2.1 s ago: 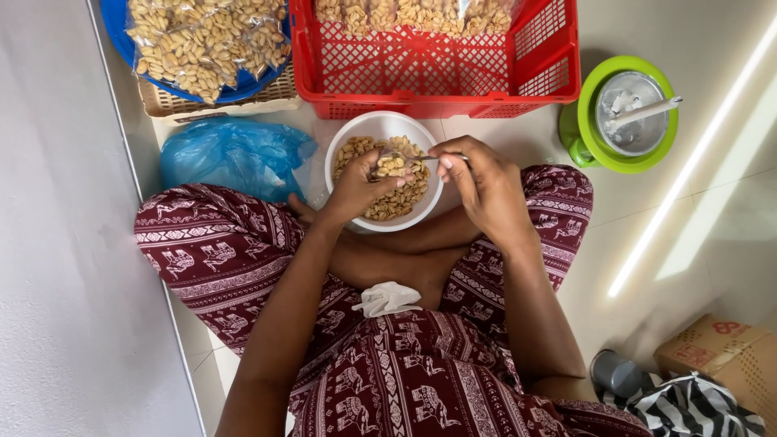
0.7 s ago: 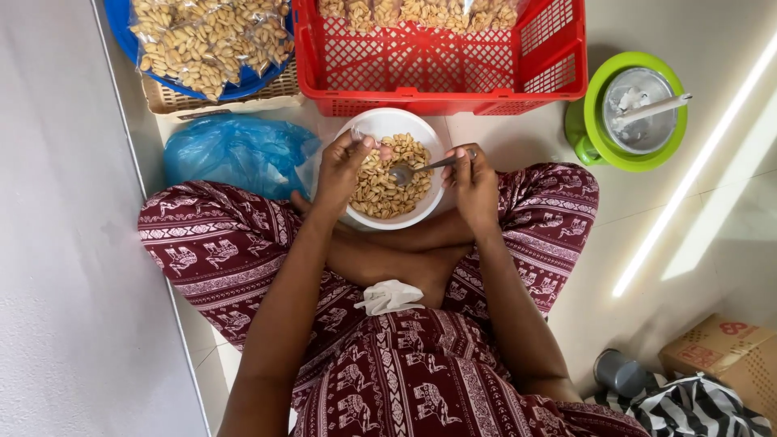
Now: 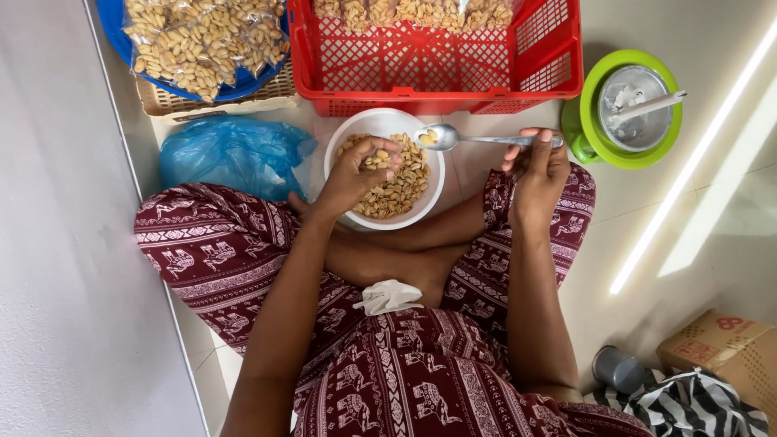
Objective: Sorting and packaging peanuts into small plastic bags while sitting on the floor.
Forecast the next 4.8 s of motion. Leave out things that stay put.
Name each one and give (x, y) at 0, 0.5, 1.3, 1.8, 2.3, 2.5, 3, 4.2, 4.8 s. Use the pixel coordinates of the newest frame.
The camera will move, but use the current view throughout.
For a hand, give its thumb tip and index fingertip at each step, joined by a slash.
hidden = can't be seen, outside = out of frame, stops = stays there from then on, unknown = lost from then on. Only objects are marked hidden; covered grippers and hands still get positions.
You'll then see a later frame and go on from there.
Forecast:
metal spoon: (483, 138) (475, 132) (424, 157) (432, 151) stops
small clear plastic peanut bag: (380, 158) (380, 158) (380, 159) (396, 163) (398, 160) (396, 160) (395, 161) (393, 134) (440, 7)
left hand: (394, 173)/(396, 146) (398, 171)/(398, 145) (380, 152)/(384, 127) (393, 163)/(396, 151) (395, 164)/(391, 154) (395, 163)/(387, 157) (392, 154)/(392, 148) (375, 127)/(376, 118) (307, 112)/(316, 102)
right hand: (553, 131)/(525, 129) (546, 130)/(520, 125) (438, 156)/(434, 148) (397, 164)/(401, 160) (403, 163)/(404, 158) (399, 164)/(399, 159) (403, 162)/(404, 158) (400, 132)/(404, 127) (449, 8)/(448, 3)

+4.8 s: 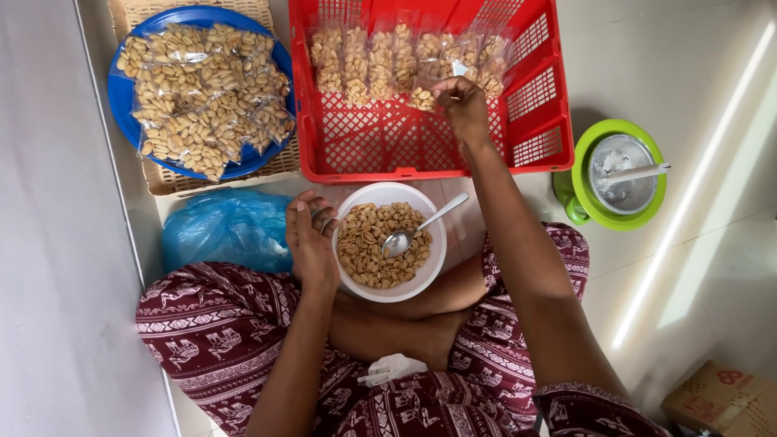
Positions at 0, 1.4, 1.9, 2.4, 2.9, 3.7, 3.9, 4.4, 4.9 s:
small clear plastic peanut bag: (426, 92) (427, 71) (417, 88) stops
small clear plastic peanut bag: hidden hidden hidden hidden hidden (286, 242) (291, 251) (365, 269) (376, 276)
left hand: (303, 205)/(311, 194) (312, 204)/(321, 196) (317, 209)/(332, 227) (296, 220)/(305, 217) (301, 242)/(292, 237) (284, 232)/(284, 228) (285, 243)/(292, 240) (375, 273)/(356, 278) (374, 275)/(362, 279)
right hand: (434, 94)/(434, 91) (423, 91)/(421, 79) (442, 85)/(445, 66) (504, 205)/(503, 186) (519, 245)/(522, 230) (504, 242)/(503, 226) (490, 246)/(482, 235) (377, 270)/(374, 236) (387, 273)/(375, 271)

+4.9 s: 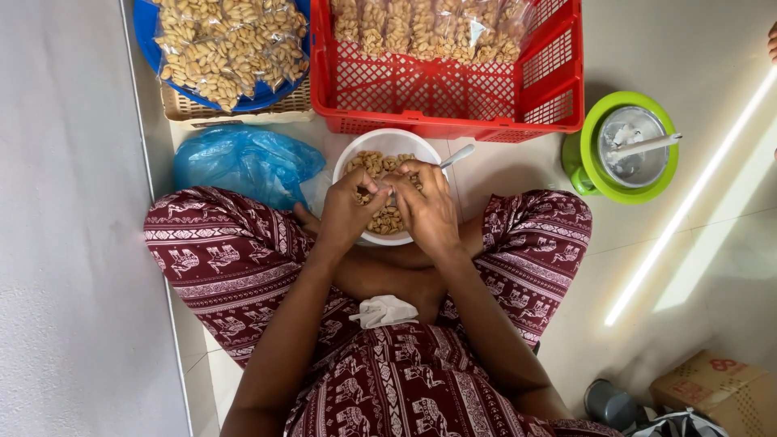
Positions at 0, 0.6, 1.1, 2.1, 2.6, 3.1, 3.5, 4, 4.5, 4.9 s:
metal spoon: (447, 163) (447, 163) (447, 163) (447, 163) (447, 163) (447, 163) (447, 163) (447, 163) (447, 163) (440, 179)
left hand: (385, 190)/(372, 192) (390, 192)/(390, 184) (385, 195)/(386, 185) (389, 200)/(399, 159) (389, 202)/(395, 172) (389, 200)/(393, 175) (388, 199)/(386, 188) (393, 195)/(388, 185) (400, 189)/(386, 186) (395, 183)/(379, 183)
right hand: (397, 188)/(386, 184) (401, 186)/(404, 183) (400, 195)/(398, 190) (403, 190)/(383, 190) (396, 198)/(381, 202) (395, 198)/(385, 205) (387, 200)/(376, 204) (400, 195)/(387, 206) (454, 161)/(478, 141) (460, 167)/(444, 170)

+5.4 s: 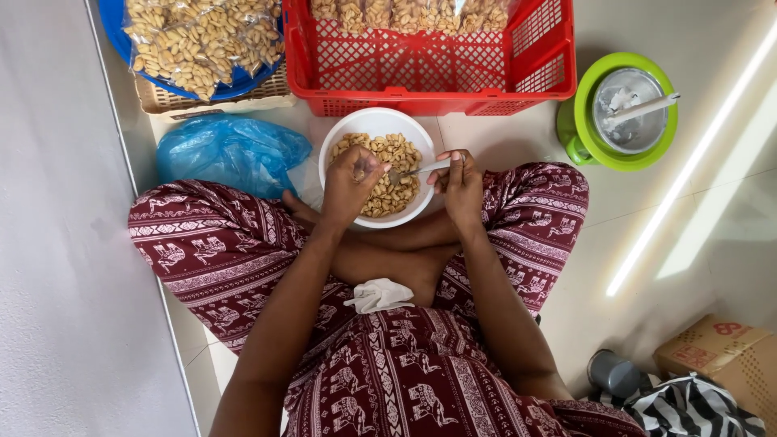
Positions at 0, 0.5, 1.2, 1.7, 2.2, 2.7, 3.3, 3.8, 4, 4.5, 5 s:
metal spoon: (425, 169) (445, 167) (429, 162) (430, 141) (421, 151) (407, 161) (453, 125) (423, 165) (437, 163) (486, 141) (486, 139)
small clear plastic peanut bag: (370, 170) (371, 169) (376, 170) (381, 163) (388, 166) (389, 167) (381, 159) (375, 161) (375, 162) (381, 163) (387, 163)
left hand: (390, 168)/(375, 167) (390, 166)/(376, 166) (376, 178)/(371, 161) (394, 173)/(382, 151) (396, 178)/(395, 163) (394, 180)/(394, 160) (390, 167)/(387, 145) (373, 154)/(375, 159) (380, 153)/(379, 144) (393, 177)/(394, 146) (399, 176)/(400, 148)
right hand: (459, 153)/(439, 159) (500, 150)/(477, 152) (476, 145)/(453, 150) (470, 131)/(449, 131) (451, 137)/(434, 139) (427, 160)/(419, 165) (512, 116)/(482, 116) (455, 150)/(437, 156) (483, 150)/(462, 153) (566, 140)/(534, 133) (569, 141)/(537, 132)

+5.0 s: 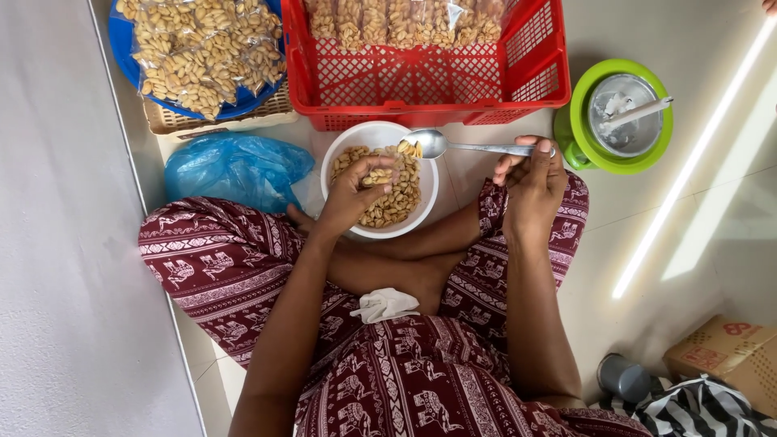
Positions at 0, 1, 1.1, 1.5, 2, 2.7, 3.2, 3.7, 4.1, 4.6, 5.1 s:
metal spoon: (474, 147) (452, 153) (461, 149) (414, 187) (447, 173) (417, 180) (443, 169) (441, 153) (443, 153) (417, 183) (429, 178)
small clear plastic peanut bag: (380, 174) (377, 168) (376, 168) (366, 169) (368, 173) (360, 172) (357, 171) (366, 173) (371, 176) (369, 186) (386, 184)
left hand: (392, 186)/(393, 159) (393, 183)/(386, 150) (384, 170)/(382, 148) (373, 164)/(376, 164) (365, 162)/(376, 159) (349, 164)/(354, 149) (354, 165)/(353, 171) (371, 175)/(370, 158) (371, 175)/(372, 155) (374, 182)/(372, 165) (386, 184)/(383, 175)
right hand: (553, 145)/(523, 138) (525, 157)/(494, 147) (537, 155)/(506, 144) (452, 174)/(433, 178) (497, 165)/(475, 165) (456, 171)/(439, 174) (503, 165)/(479, 163) (511, 157)/(484, 150) (514, 160)/(489, 151) (461, 181)/(469, 166) (391, 190)/(395, 174)

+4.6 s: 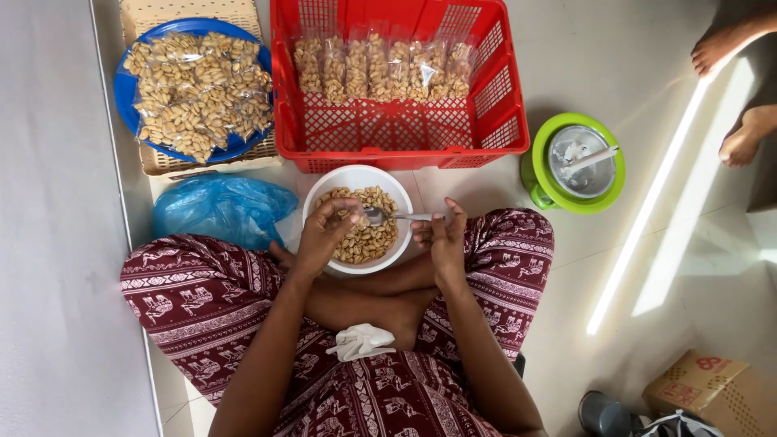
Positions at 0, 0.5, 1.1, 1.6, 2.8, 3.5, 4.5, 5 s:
small clear plastic peanut bag: (353, 221) (370, 218) (374, 209) (371, 207) (417, 72) (398, 71) stops
left hand: (358, 217)/(356, 202) (369, 219)/(366, 211) (365, 208)/(369, 210) (362, 204)/(366, 203) (339, 178)/(344, 165) (346, 185)/(353, 178) (278, 207)/(276, 202) (273, 197)/(265, 197)
right hand: (439, 215)/(447, 201) (372, 225)/(377, 210) (373, 213)/(377, 203) (373, 207)/(375, 206) (423, 85)/(418, 81) (433, 84)/(434, 67) (479, 195)/(485, 180) (474, 198)/(476, 182)

